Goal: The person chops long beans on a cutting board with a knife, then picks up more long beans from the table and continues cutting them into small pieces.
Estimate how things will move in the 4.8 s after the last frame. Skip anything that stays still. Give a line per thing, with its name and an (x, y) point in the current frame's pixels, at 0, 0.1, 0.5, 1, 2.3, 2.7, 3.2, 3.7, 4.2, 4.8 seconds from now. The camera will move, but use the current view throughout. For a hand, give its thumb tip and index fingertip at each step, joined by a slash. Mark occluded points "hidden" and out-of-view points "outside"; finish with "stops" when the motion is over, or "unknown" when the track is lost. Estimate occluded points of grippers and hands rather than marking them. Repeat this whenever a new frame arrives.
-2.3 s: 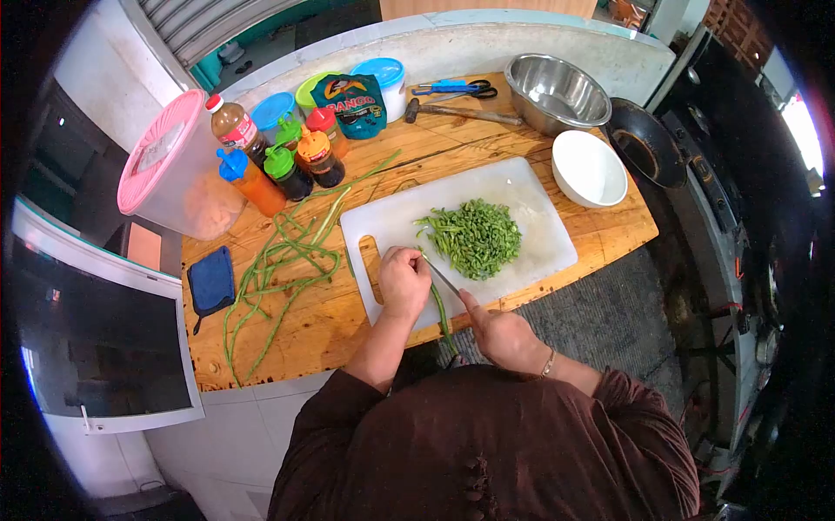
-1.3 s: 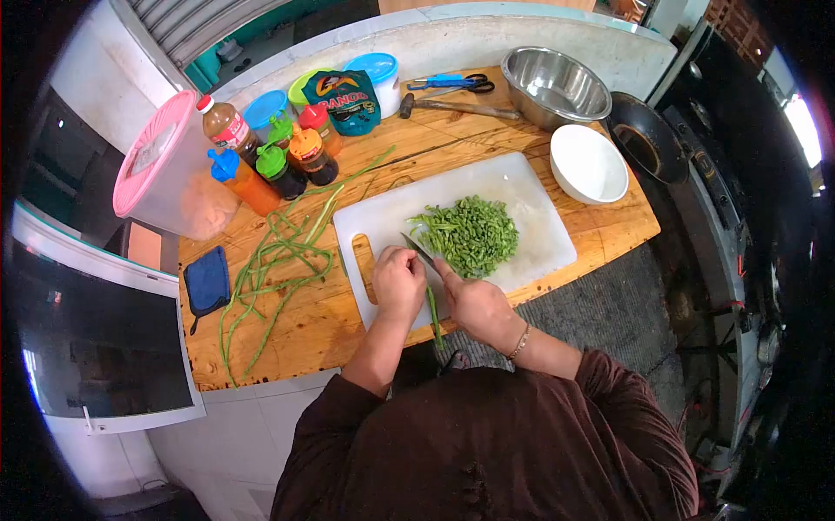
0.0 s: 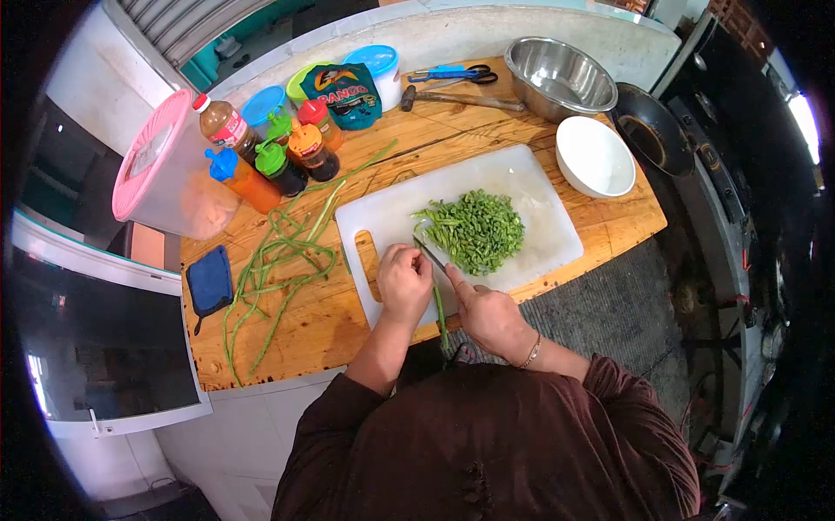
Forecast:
kitchen knife: (436, 260) (434, 259) (436, 262) (436, 265) (433, 258) (435, 242) (428, 260) (439, 267) (443, 255) (437, 251)
long green bean: (438, 302) (438, 302) (438, 302) (438, 303) (437, 297) (435, 297) (436, 300) (423, 302) stops
right hand: (460, 308)/(454, 265) (458, 307)/(452, 264) (461, 314)/(456, 268) (463, 311)/(452, 272) (465, 298)/(450, 260) (465, 283)/(453, 250) (454, 304)/(443, 263) (469, 307)/(459, 271) (465, 299)/(458, 263) (467, 296)/(451, 256)

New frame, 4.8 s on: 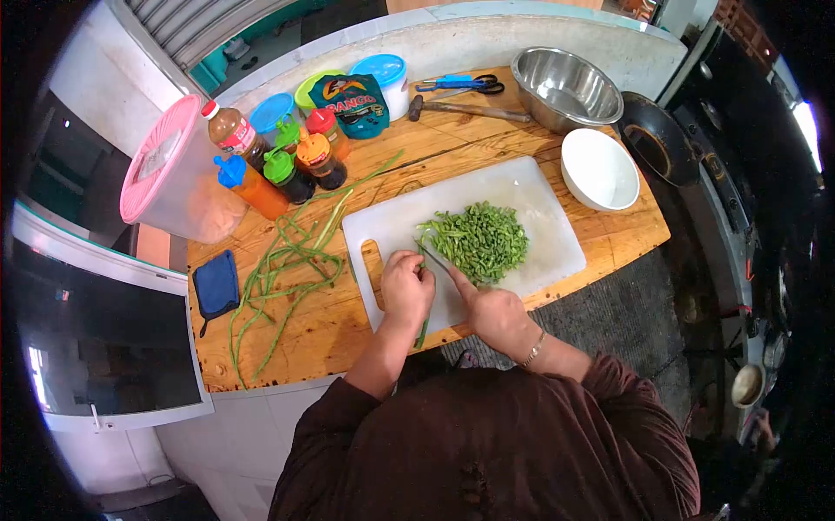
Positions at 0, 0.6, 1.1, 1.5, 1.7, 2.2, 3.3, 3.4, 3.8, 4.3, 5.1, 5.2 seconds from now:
kitchen knife: (442, 262) (449, 259) (436, 269) (446, 285) (446, 280) (432, 267) (438, 270) (436, 268) (453, 290) (445, 284) (442, 280) (451, 290)
long green bean: (427, 306) (427, 304) (428, 307) (426, 264) (424, 261) (426, 279) (425, 277) (425, 276) (425, 265) (427, 298) stops
right hand: (470, 307)/(456, 268) (474, 299)/(467, 264) (459, 316)/(452, 274) (469, 330)/(461, 290) (471, 328)/(468, 287) (457, 310)/(449, 270) (465, 314)/(453, 275) (465, 310)/(454, 271) (478, 329)/(471, 296) (470, 323)/(460, 287) (468, 324)/(458, 283) (478, 335)/(467, 294)

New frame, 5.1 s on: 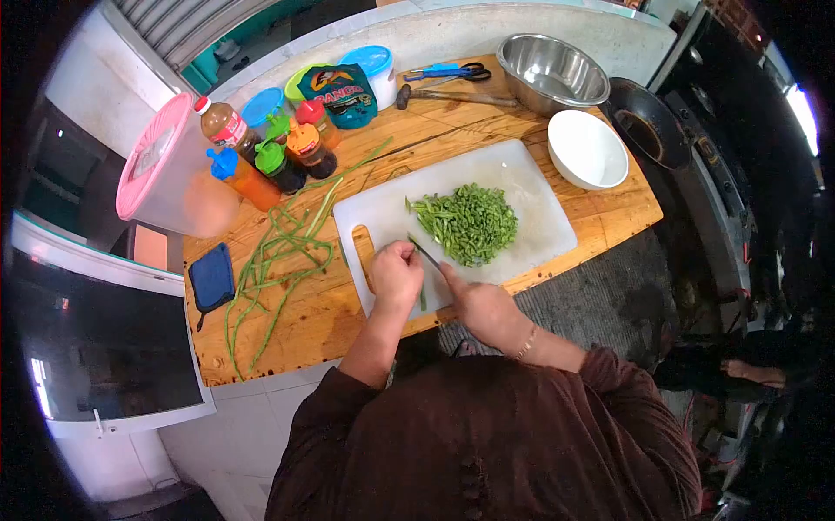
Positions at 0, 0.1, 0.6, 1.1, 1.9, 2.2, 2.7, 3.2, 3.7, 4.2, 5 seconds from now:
kitchen knife: (432, 260) (441, 271) (430, 263) (425, 262) (433, 263) (424, 253) (441, 255) (422, 246) (435, 248) (424, 259) (432, 274)
right hand: (460, 304)/(447, 263) (469, 315)/(457, 273) (460, 308)/(447, 267) (450, 306)/(439, 264) (459, 303)/(448, 265) (450, 299)/(442, 257) (462, 291)/(455, 259) (453, 284)/(438, 248) (460, 291)/(449, 256) (452, 302)/(440, 263) (454, 318)/(445, 276)

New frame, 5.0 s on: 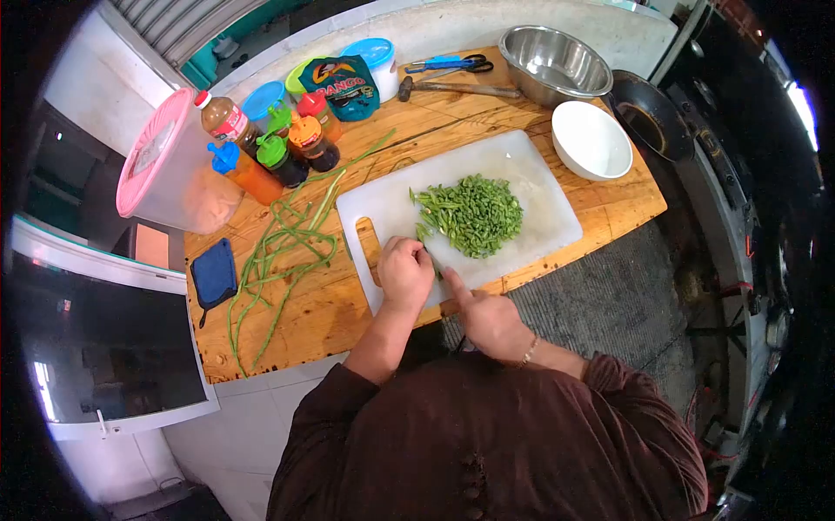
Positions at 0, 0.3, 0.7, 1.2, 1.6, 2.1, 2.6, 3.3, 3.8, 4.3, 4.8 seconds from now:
kitchen knife: (437, 266) (441, 240) (438, 259) (434, 256) (441, 249) (436, 260) (433, 258) (436, 262) (427, 253) (448, 273) (440, 268)
right hand: (460, 310)/(450, 267) (467, 284)/(457, 244) (469, 301)/(455, 263) (456, 302)/(446, 260) (465, 285)/(455, 251) (463, 304)/(454, 264) (453, 307)/(448, 263) (465, 305)/(453, 264) (453, 296)/(444, 255) (476, 309)/(464, 273) (465, 304)/(454, 270)

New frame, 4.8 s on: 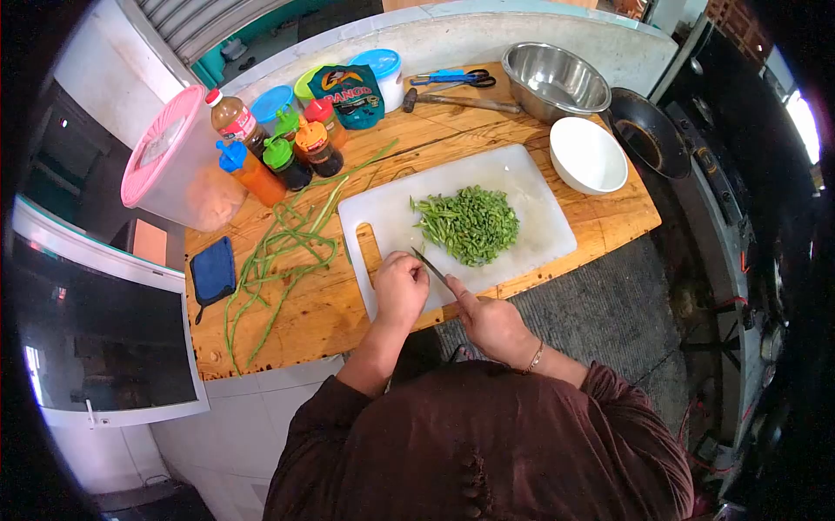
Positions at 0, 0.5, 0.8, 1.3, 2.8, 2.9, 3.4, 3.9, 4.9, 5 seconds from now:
kitchen knife: (437, 274) (437, 268) (447, 258) (431, 268) (426, 261) (426, 263) (444, 271) (438, 271) (438, 268) (437, 276)

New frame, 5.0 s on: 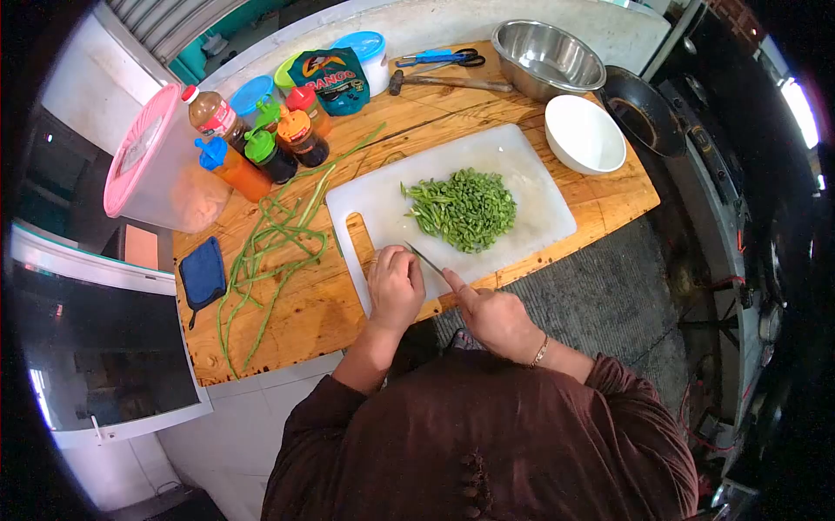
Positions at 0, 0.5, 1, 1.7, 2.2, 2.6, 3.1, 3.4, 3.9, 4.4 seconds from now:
kitchen knife: (433, 266) (427, 261) (433, 261) (437, 274) (458, 247) (440, 261) (440, 269) (462, 239) (473, 253) (421, 261)
left hand: (415, 261)/(412, 262) (414, 261)/(413, 261) (414, 262)/(412, 263) (411, 258)/(408, 259) (395, 209)/(403, 195) (395, 201)/(406, 183) (382, 213)/(391, 197) (409, 210)/(421, 198) (331, 215)/(331, 202) (246, 249)/(245, 241)
right hand: (466, 308)/(449, 268) (459, 302)/(441, 264) (467, 303)/(452, 262) (464, 307)/(451, 273) (482, 287)/(473, 249) (469, 299)/(456, 264) (473, 307)/(458, 273) (484, 274)/(474, 240) (487, 282)/(490, 246) (438, 294)/(443, 273)

